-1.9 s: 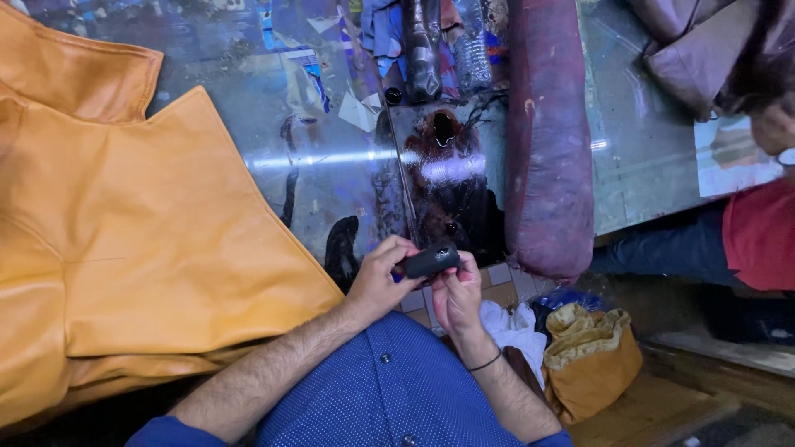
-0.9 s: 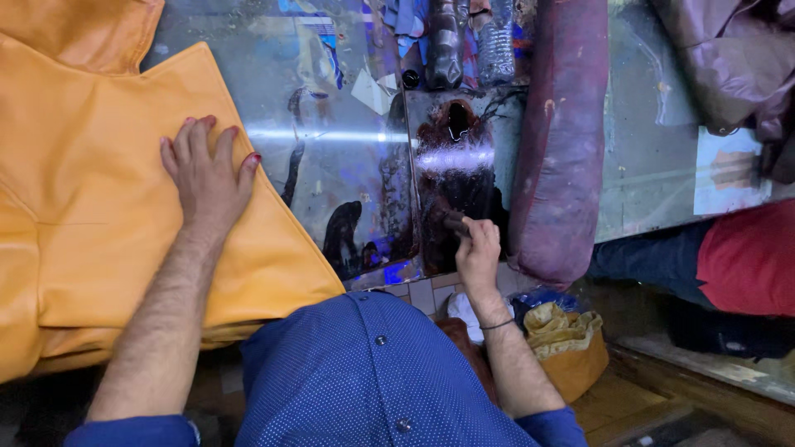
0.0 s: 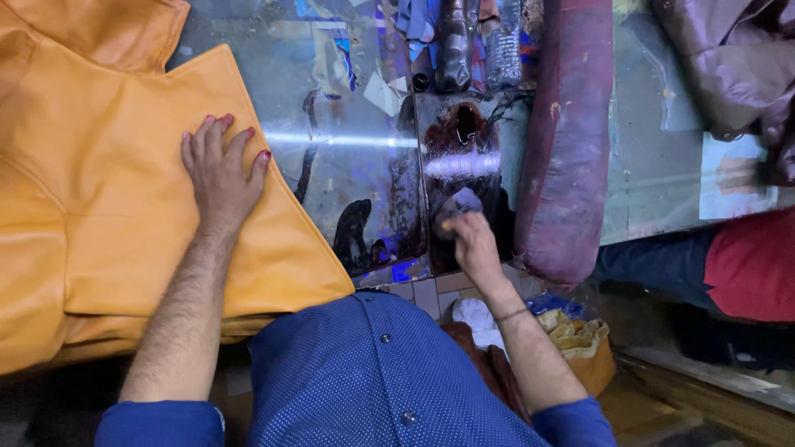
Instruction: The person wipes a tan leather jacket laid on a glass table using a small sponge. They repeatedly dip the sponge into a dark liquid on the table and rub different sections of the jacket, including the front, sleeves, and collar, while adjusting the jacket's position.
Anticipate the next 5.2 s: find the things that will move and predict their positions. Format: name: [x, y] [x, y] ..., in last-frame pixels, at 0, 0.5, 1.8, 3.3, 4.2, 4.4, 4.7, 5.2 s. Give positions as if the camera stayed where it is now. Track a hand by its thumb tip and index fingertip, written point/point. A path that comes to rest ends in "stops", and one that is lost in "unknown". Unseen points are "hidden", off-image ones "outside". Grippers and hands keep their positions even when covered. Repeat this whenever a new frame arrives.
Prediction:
small black and yellow sponge: [447, 225] [473, 208] [439, 198] [435, 227] [416, 207] [429, 227] [393, 224] [449, 226]
left hand: [266, 156]/[250, 134] [262, 157]/[247, 135] [238, 161]/[219, 134] [101, 124]/[55, 62] [96, 135]/[68, 80] [97, 132]/[70, 74] [105, 128]/[75, 65] [107, 150]/[77, 93]
right hand: [473, 225]/[462, 215] [478, 223]/[468, 211] [455, 216]/[449, 200] [434, 229]/[431, 214] [429, 224]/[425, 209] [439, 232]/[432, 216] [411, 231]/[403, 215] [438, 229]/[442, 217]

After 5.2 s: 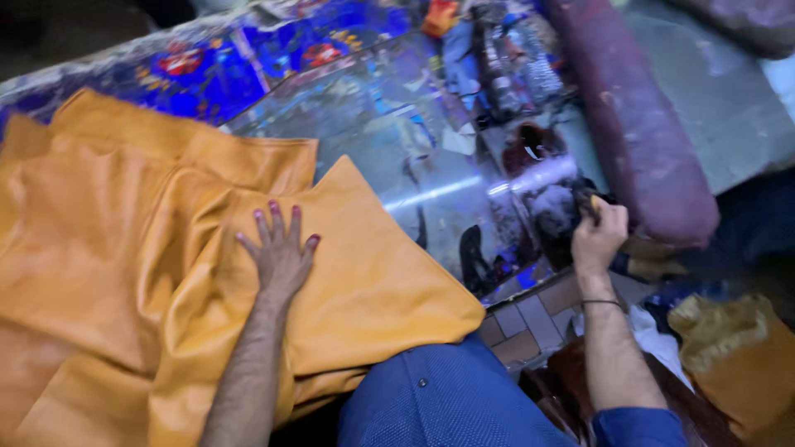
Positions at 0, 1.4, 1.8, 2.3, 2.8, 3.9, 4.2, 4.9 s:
small black and yellow sponge: [589, 206] [405, 218] [312, 190] [312, 199] [316, 208] [278, 239] [227, 267] [255, 226]
tan leather jacket: [186, 279] [151, 309] [141, 299] [138, 283] [141, 285] [133, 277] stops
left hand: [316, 238]/[293, 205] [257, 220]/[253, 207] [246, 228]/[237, 198] [220, 230]/[211, 215] [186, 244]/[169, 224] [166, 241]/[155, 217] [155, 246]/[137, 228] [154, 250]/[134, 233]
right hand: [579, 212]/[579, 201] [410, 208]/[409, 196] [312, 174]/[314, 161] [319, 193]/[319, 183] [318, 204]/[318, 195] [282, 238]/[288, 223] [244, 255]/[249, 239] [254, 236]/[259, 222]

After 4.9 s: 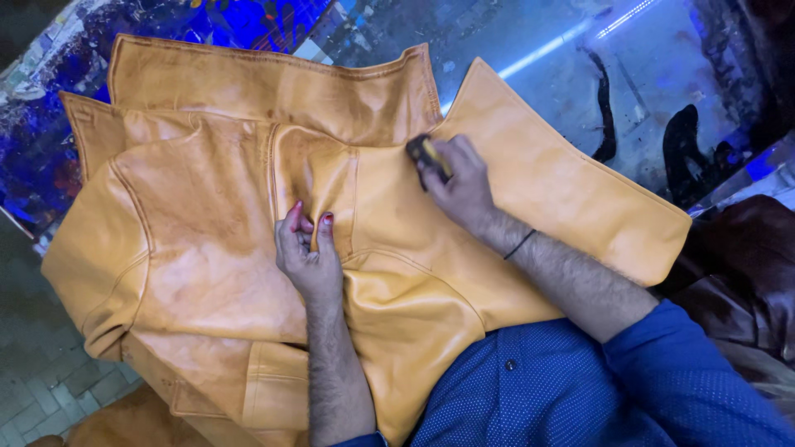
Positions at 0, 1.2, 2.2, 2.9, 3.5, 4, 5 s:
small black and yellow sponge: [426, 159] [427, 157] [428, 158] [439, 163] [395, 133] [457, 123] [384, 179]
tan leather jacket: [311, 248] [314, 256] [315, 257] [334, 241] [336, 239] [336, 236] [345, 242]
left hand: [327, 217]/[300, 203] [349, 164]/[330, 138] [342, 177]/[318, 152] [379, 152]/[382, 126] [397, 160]/[340, 79] [364, 174]/[320, 143] [344, 240]/[287, 231]
right hand: [428, 173]/[431, 153] [423, 163]/[429, 145] [415, 163]/[423, 149] [437, 161]/[440, 147] [394, 135]/[400, 118] [447, 130]/[451, 113] [395, 183]/[388, 162]

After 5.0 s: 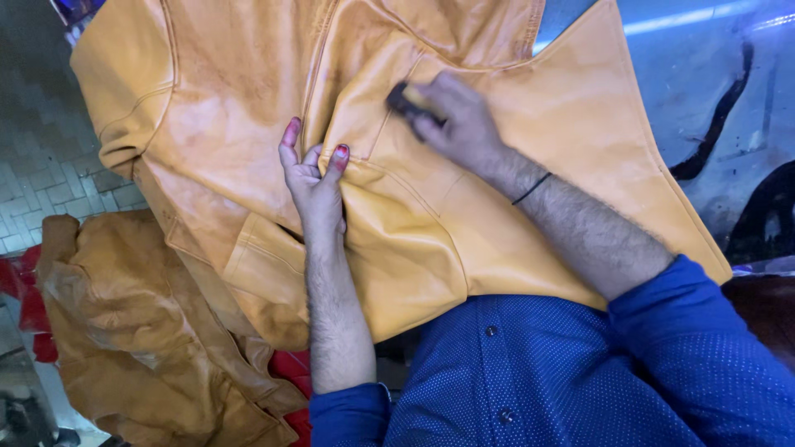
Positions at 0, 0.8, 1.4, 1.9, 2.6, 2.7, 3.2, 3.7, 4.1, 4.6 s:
small black and yellow sponge: [411, 104] [436, 128] [409, 164] [388, 169] [405, 137] [403, 160] [395, 147] [435, 191] [407, 126] [437, 175]
tan leather jacket: [348, 155] [343, 166] [348, 169] [346, 158] [347, 163] [346, 165] [339, 169] [341, 177] [351, 184] [339, 176]
left hand: [348, 153]/[296, 120] [398, 178]/[349, 161] [380, 188]/[360, 160] [388, 194]/[355, 148] [390, 195]/[361, 149] [388, 196]/[359, 148] [385, 197]/[354, 153] stops
right hand: [422, 114]/[423, 88] [455, 127]/[452, 96] [431, 158]/[426, 134] [411, 161]/[400, 136] [427, 149]/[406, 131] [425, 160]/[396, 150] [420, 159]/[395, 154] [458, 176]/[437, 151] [429, 141]/[417, 121] [462, 158]/[444, 130]

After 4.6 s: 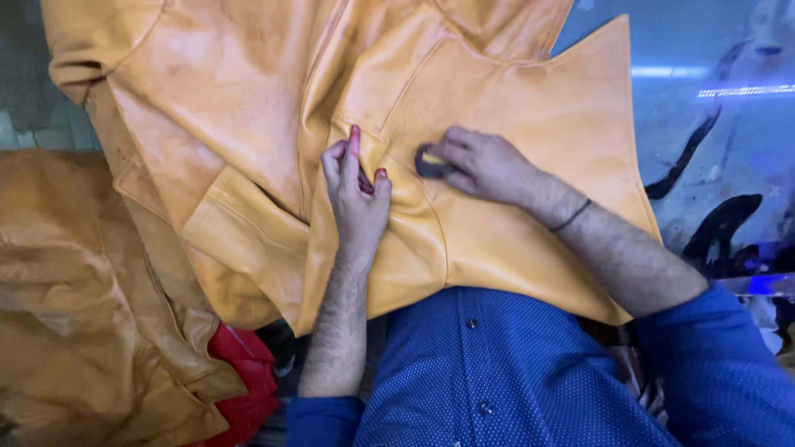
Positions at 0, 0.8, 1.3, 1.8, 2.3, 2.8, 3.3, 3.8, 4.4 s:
small black and yellow sponge: [431, 161] [552, 148] [444, 210] [495, 186] [490, 144] [514, 160] [525, 160] [458, 191] [451, 197]
tan leather jacket: [335, 143] [332, 166] [329, 156] [329, 154] [309, 151] [309, 151] [309, 151] [302, 152] [302, 148]
left hand: [379, 175]/[354, 124] [421, 198]/[387, 161] [385, 180]/[370, 146] [381, 175]/[361, 139] [370, 207]/[364, 149] unknown
right hand: [457, 149]/[446, 118] [545, 153]/[552, 133] [458, 198]/[437, 185] [499, 200]/[489, 181] [487, 152]/[488, 133] [508, 161]/[512, 144] [524, 162]/[525, 142] [479, 195]/[477, 169] [476, 199]/[460, 178]

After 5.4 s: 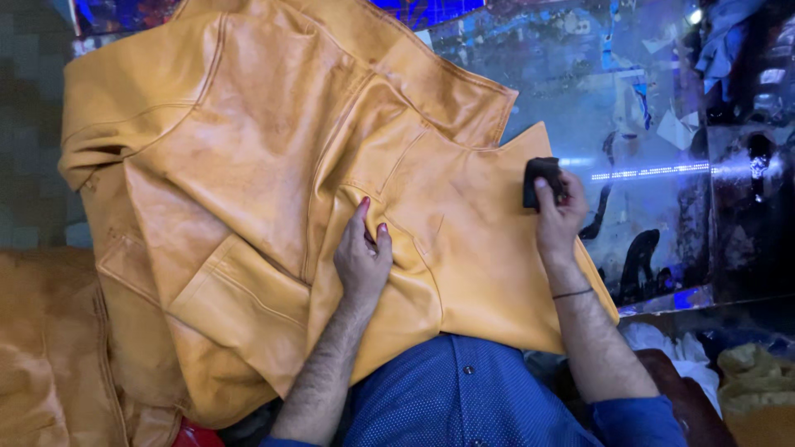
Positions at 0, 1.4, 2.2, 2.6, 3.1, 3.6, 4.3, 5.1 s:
small black and yellow sponge: [543, 183] [538, 205] [514, 143] [572, 185] [562, 112] [608, 215] [608, 205] [519, 153]
tan leather jacket: [323, 209] [341, 193] [338, 198] [336, 198] [327, 189] [321, 191] [350, 180] [337, 175]
left hand: [383, 224]/[364, 193] [460, 207]/[473, 180] [492, 183]/[487, 125] [489, 184]/[486, 126] [486, 184]/[484, 130] [479, 165]/[482, 131] [474, 26]/[481, 17] [443, 229]/[427, 187]
right hand: [537, 182]/[548, 173] [551, 212]/[554, 190] [532, 147]/[540, 129] [555, 195]/[562, 178] [551, 130]/[560, 111] [594, 224]/[609, 214] [609, 201]/[621, 194] [520, 167]/[527, 149]

